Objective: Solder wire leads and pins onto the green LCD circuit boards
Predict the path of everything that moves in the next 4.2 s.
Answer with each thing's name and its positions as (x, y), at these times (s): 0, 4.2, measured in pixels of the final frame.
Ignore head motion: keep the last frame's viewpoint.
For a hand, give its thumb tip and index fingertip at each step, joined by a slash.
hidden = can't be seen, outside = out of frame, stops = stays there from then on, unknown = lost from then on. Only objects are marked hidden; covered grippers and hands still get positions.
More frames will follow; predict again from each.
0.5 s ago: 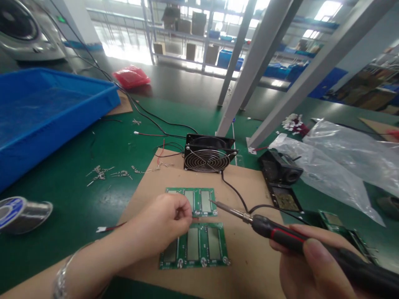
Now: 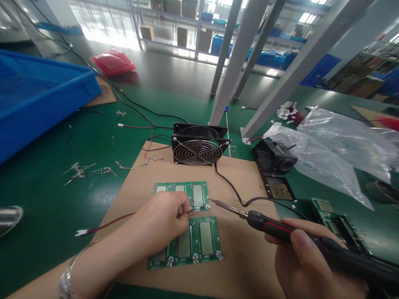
black and red soldering iron: (273, 228) (253, 232)
right hand: (289, 229)/(282, 223) (262, 232)/(259, 227)

